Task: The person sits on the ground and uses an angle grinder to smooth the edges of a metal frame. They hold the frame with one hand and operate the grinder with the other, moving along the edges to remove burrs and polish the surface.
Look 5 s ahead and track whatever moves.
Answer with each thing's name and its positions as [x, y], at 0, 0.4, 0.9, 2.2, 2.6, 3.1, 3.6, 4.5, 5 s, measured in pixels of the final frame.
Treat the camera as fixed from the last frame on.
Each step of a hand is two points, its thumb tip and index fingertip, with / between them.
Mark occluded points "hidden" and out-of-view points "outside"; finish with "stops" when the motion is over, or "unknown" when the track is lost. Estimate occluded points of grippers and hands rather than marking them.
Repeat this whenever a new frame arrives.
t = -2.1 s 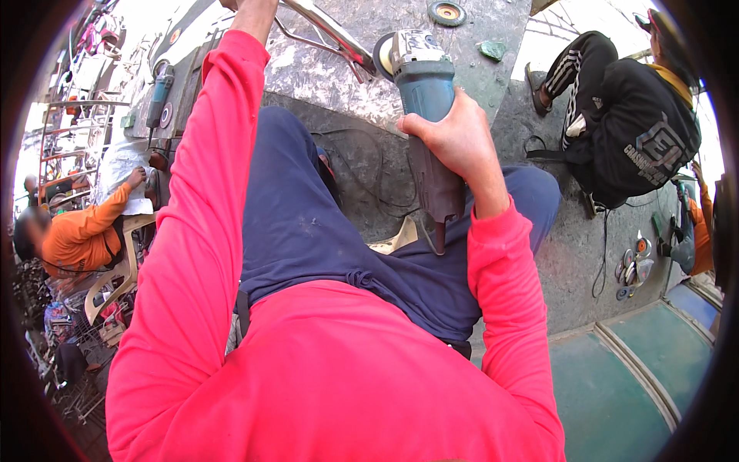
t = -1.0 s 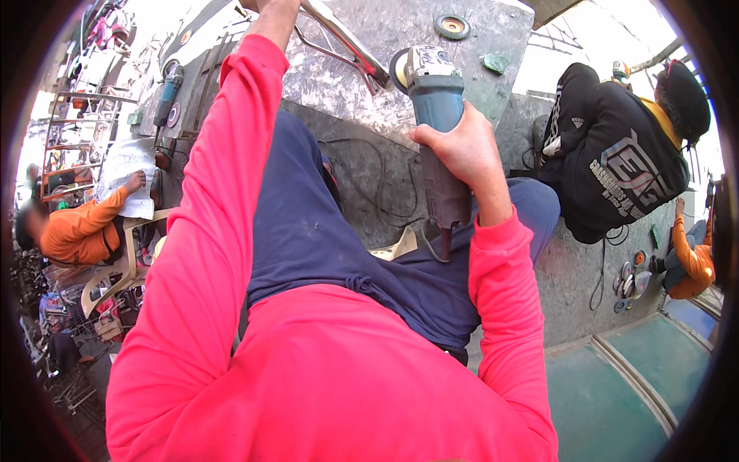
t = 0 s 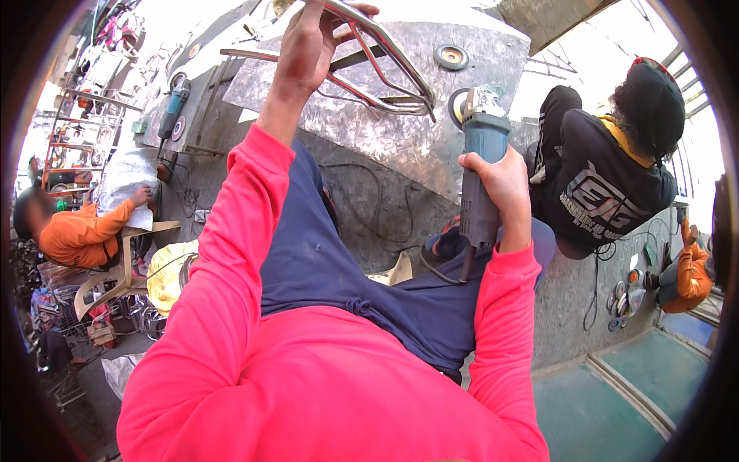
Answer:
teal and black angle grinder: [485, 159] [488, 158] [486, 158] [471, 162] [484, 162] [504, 173] [488, 173] [480, 173] [475, 155]
U-shaped chrome tube frame: [358, 64] [344, 67] [343, 69] [314, 81] [379, 21] [343, 116] [336, 112] [318, 66] [314, 70]
left hand: outside outside outside outside/[256, 0] [385, 28]/[383, 20] [389, 214]/[397, 208] [373, 220]/[385, 207] [343, 137]/[346, 135] [462, 197]/[475, 221]
right hand: [464, 157]/[483, 155] [468, 155]/[485, 155] [467, 155]/[486, 156] [451, 159]/[469, 161] [468, 159]/[482, 162] [488, 163]/[498, 167] [474, 163]/[484, 165] [470, 165]/[474, 170] [464, 145]/[469, 148]

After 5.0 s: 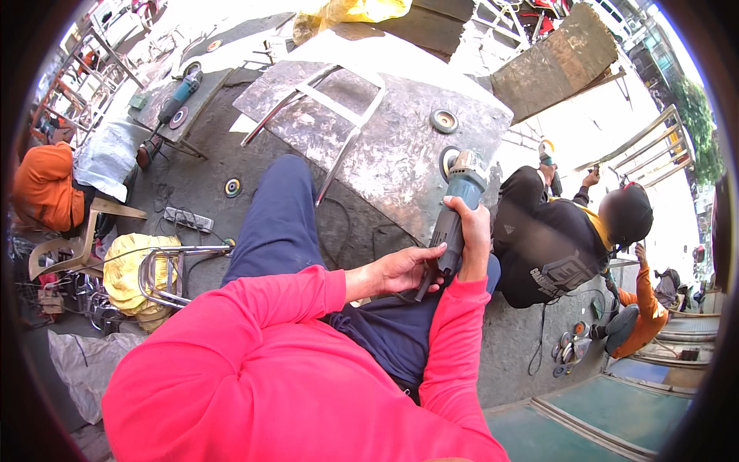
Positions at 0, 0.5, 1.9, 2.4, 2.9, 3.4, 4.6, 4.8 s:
teal and black angle grinder: [460, 208] [447, 202] [394, 182] [406, 186] stops
left hand: [442, 242]/[448, 263] [436, 246]/[444, 263] [392, 225]/[374, 210] [415, 231]/[393, 214] [374, 186]/[355, 191] [284, 142]/[273, 136] [289, 176]/[256, 156] [306, 181]/[271, 161]
right hand: [448, 199]/[451, 202] [435, 197]/[441, 199] [444, 205]/[444, 213] [465, 200]/[464, 210] [461, 211]/[459, 220] [431, 189]/[426, 203] [488, 187]/[480, 187] [490, 193]/[483, 200]

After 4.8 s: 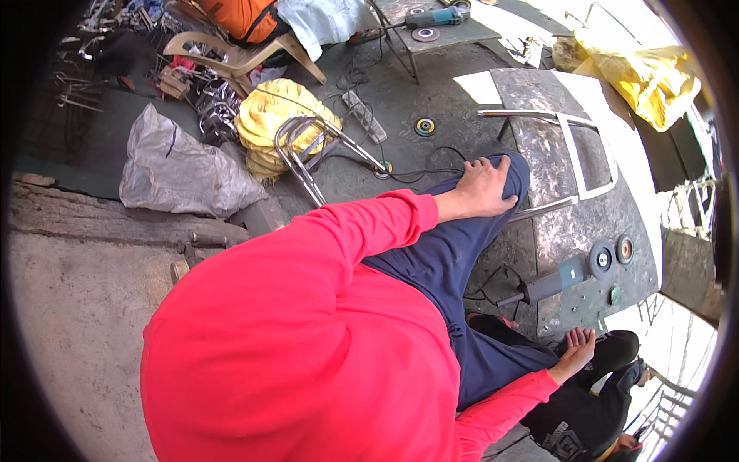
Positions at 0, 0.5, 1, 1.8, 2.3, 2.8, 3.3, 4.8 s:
U-shaped chrome tube frame: [323, 157] [323, 157] [323, 157] [323, 157] [323, 157] [323, 157] [323, 157] [324, 177]
left hand: [510, 200]/[496, 156] [514, 202]/[500, 158] [503, 200]/[489, 158] [498, 200]/[483, 158] [497, 199]/[482, 158] [500, 199]/[486, 157] [443, 171]/[434, 174] [350, 198]/[352, 194]
right hand: [596, 330]/[586, 328] [598, 344]/[595, 350] [584, 373]/[581, 381] [578, 364]/[575, 373] [579, 361]/[575, 369] [582, 359]/[578, 370] [585, 365]/[581, 377] [568, 382]/[565, 393]

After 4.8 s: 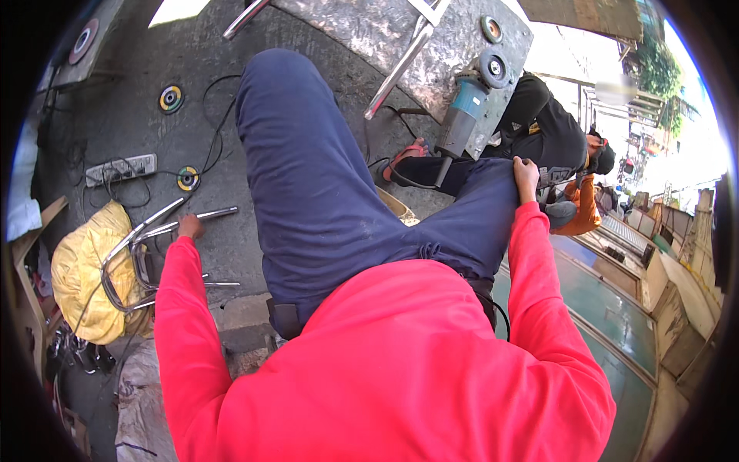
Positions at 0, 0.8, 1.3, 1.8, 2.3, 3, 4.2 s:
U-shaped chrome tube frame: [167, 252] hidden hidden [188, 254] stops
left hand: [198, 225]/[193, 220] [220, 249]/[211, 251] [220, 291]/[212, 299] [240, 235]/[233, 244] [251, 211]/[245, 221] [265, 210]/[259, 220] [277, 201]/[273, 207]
right hand: [517, 156]/[520, 161] [511, 159]/[511, 166] [511, 166]/[508, 171] [501, 158]/[501, 165] [501, 148]/[506, 148] [502, 144]/[502, 147] [499, 134]/[509, 131]

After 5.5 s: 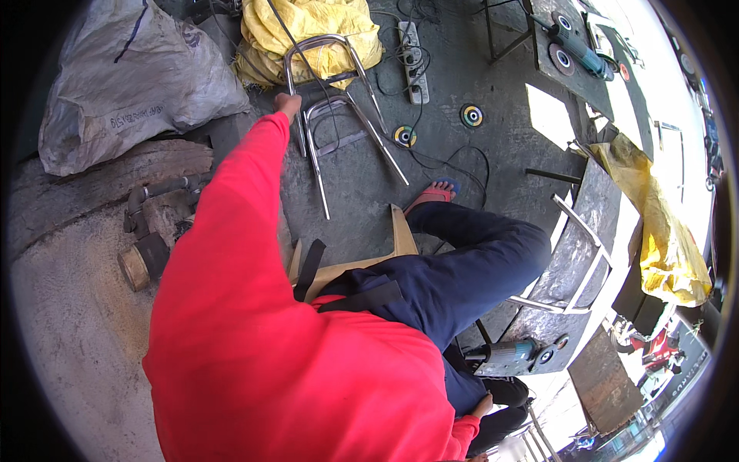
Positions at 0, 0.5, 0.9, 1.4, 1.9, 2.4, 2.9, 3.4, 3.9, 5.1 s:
U-shaped chrome tube frame: [327, 80] [327, 81] [327, 81] [324, 79] [317, 97] [302, 106] [253, 135] [245, 155] [259, 139] [263, 154]
left hand: [295, 97]/[293, 100] [306, 61]/[289, 62] [292, 50]/[285, 44] [330, 48]/[311, 40] [321, 63]/[304, 56] [288, 77]/[285, 72] [223, 108]/[220, 109] [219, 145]/[208, 117] [238, 116]/[234, 83] [229, 153]/[235, 136]

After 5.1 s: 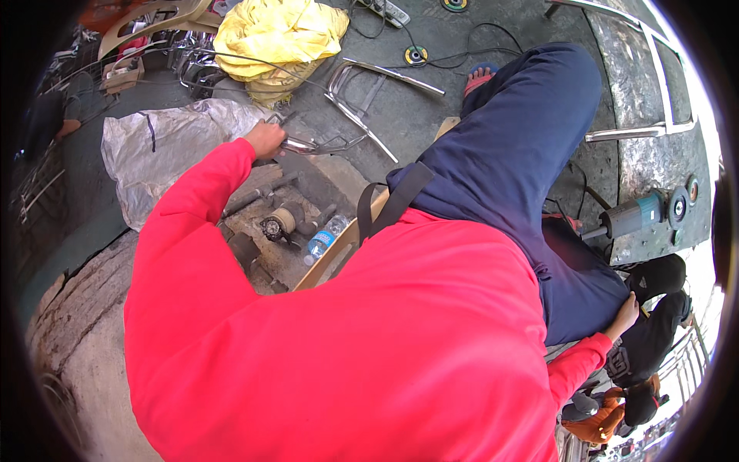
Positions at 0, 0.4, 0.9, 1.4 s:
U-shaped chrome tube frame: [306, 141] [292, 129] [305, 145] [313, 163]
left hand: [278, 155]/[275, 142] [259, 156]/[255, 146] [250, 158]/[258, 161] [266, 170]/[273, 175]

